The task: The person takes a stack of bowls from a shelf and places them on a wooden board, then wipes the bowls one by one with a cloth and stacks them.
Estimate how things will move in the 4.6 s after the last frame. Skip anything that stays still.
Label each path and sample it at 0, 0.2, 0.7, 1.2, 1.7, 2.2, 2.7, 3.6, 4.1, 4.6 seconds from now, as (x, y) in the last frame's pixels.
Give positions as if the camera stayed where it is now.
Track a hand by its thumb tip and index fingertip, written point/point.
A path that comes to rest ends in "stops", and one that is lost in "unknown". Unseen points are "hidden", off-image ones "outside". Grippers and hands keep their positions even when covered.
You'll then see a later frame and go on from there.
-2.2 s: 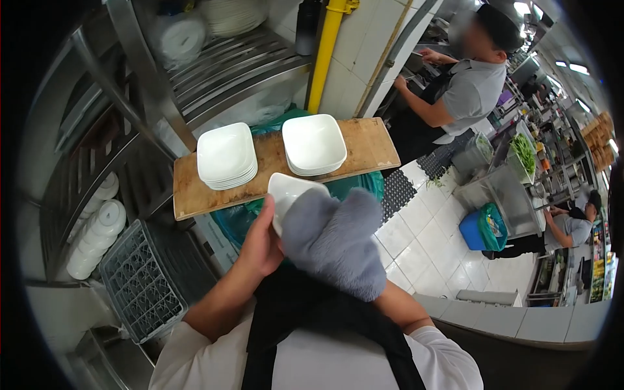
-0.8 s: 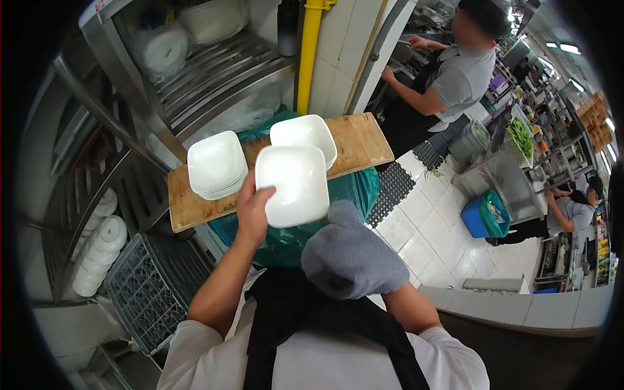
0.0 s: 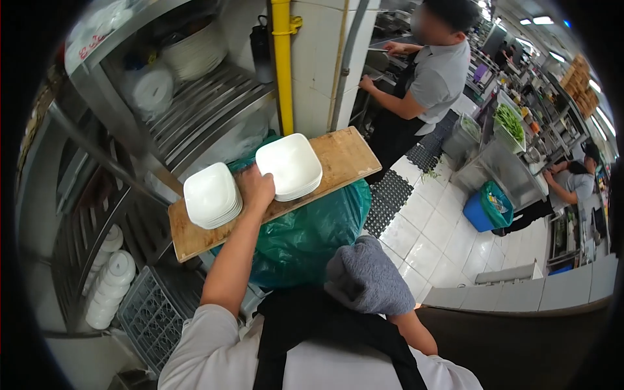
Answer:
gray cloth: (367, 278) (357, 278) (362, 263) (349, 271) (354, 272) (338, 263) (328, 233) (326, 243) (305, 255) (308, 241)
white square bowl: (210, 192) (210, 192) (210, 192) (210, 192) (208, 191) (238, 215) (268, 241) (274, 222) (269, 226) (262, 242)
left hand: (267, 174)/(263, 165) (268, 170)/(247, 154) (208, 223)/(210, 215) (209, 226)/(210, 221) (212, 225)/(216, 209) (237, 239)/(243, 223) (262, 276)/(273, 252) (247, 237)/(263, 214) (244, 225)/(275, 219) (256, 233)/(276, 223)
right hand: (342, 282)/(343, 275) (333, 280)/(328, 274) (347, 273)/(335, 254) (327, 281)/(316, 269) (333, 277)/(321, 262) (300, 266)/(296, 234) (290, 224)/(285, 184) (288, 233)/(294, 191) (285, 257)/(279, 241) (284, 245)/(282, 226)

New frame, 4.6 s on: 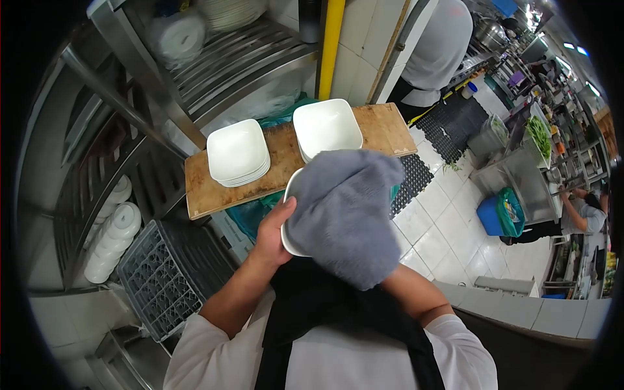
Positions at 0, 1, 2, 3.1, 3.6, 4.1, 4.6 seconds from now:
gray cloth: (344, 214) (355, 244) (414, 260) (407, 250) (397, 253) (386, 250) (392, 241)
white square bowl: (293, 210) (308, 180) (346, 128) (343, 125) (330, 126) stops
left hand: (289, 199)/(312, 190) (282, 185)/(285, 151) (306, 122)/(293, 102) (302, 114)/(293, 96) (299, 116)/(291, 100) (228, 186)/(232, 178) (239, 185)/(245, 168)
right hand: (318, 215)/(318, 195) (320, 257)/(328, 247) (380, 261)/(402, 252) (376, 258)/(390, 238) (367, 258)/(378, 243) (363, 258)/(360, 243) (373, 262)/(369, 234)

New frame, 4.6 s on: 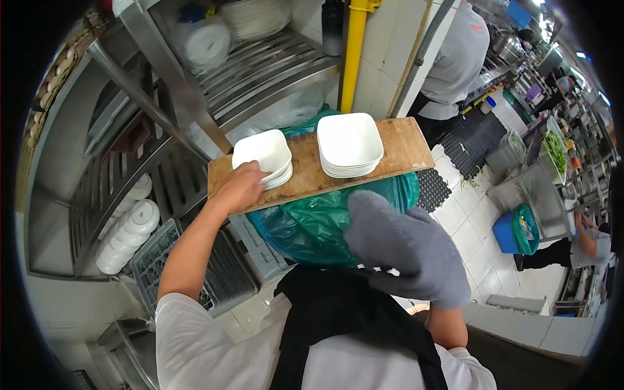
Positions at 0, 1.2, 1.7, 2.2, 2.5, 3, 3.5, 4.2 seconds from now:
gray cloth: (407, 250) (375, 223) (398, 207) (406, 227) (370, 247) (358, 232) (377, 223) (405, 270)
white square bowl: (261, 155) (322, 191) (352, 203) (354, 192) (337, 202) (323, 185) (330, 204) (345, 129)
left hand: (261, 190)/(268, 174) (290, 192)/(314, 171) (352, 240)/(358, 222) (293, 192)/(312, 185) (312, 197)/(329, 197) (312, 199)/(327, 190) (319, 198)/(323, 182) (316, 113)/(316, 111)
right hand: (387, 269)/(385, 242) (338, 212)/(348, 167) (357, 192)/(358, 153) (374, 207)/(388, 173) (344, 235)/(362, 194) (334, 219)/(343, 189) (342, 211)/(355, 182) (366, 281)/(391, 260)

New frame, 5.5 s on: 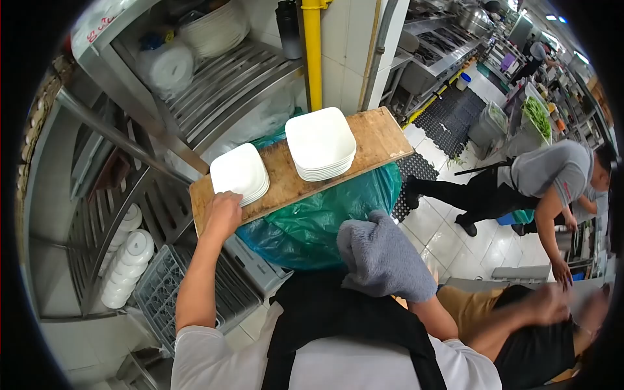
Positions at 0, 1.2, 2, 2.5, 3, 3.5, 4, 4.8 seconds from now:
gray cloth: (382, 257) (329, 225) (354, 214) (373, 224) (336, 249) (330, 233) (353, 227) (406, 266)
white square bowl: (238, 172) hidden (297, 202) (310, 207) (294, 208) (279, 201) (292, 210) (319, 136)
left hand: (236, 207)/(238, 200) (313, 248)/(315, 226) (317, 232)/(327, 217) (268, 205)/(284, 187) (283, 214)/(292, 201) (282, 210)/(298, 194) (289, 209)/(287, 183) (291, 131)/(289, 128)
right hand: (352, 279)/(360, 258) (297, 233)/(291, 185) (314, 221)/(319, 172) (335, 211)/(354, 166) (305, 254)/(308, 221) (303, 239)/(312, 217) (306, 240)/(321, 227) (371, 275)/(387, 262)

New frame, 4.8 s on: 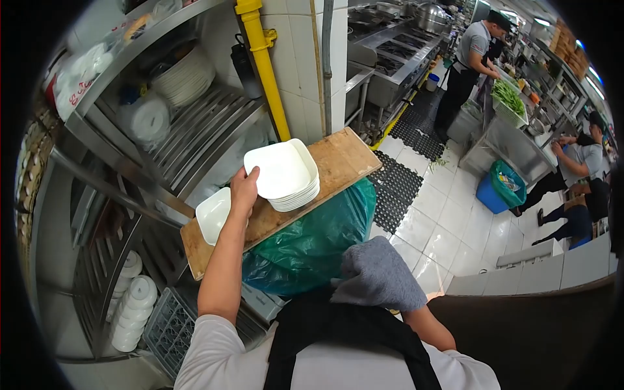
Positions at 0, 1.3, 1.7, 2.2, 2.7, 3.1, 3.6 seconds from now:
gray cloth: (376, 276) (349, 269) (334, 267) (331, 258) (322, 228) (307, 229) (333, 238)
white square bowl: (276, 170) (264, 176) stops
white square bowl: (213, 214) (213, 214) (216, 215) (227, 222) (255, 241) (234, 220) (261, 234)
left hand: (258, 168)/(257, 165) (224, 245)/(223, 242) (230, 244)/(232, 231) (243, 240)/(245, 220) (275, 274)/(281, 244) (258, 241)/(277, 224) (238, 249)/(258, 226)
right hand: (342, 289)/(357, 274) (334, 290)/(334, 274) (334, 289)/(318, 263) (303, 247)/(296, 213) (282, 227)/(272, 192) (278, 246)/(277, 213) (291, 234)/(293, 189)

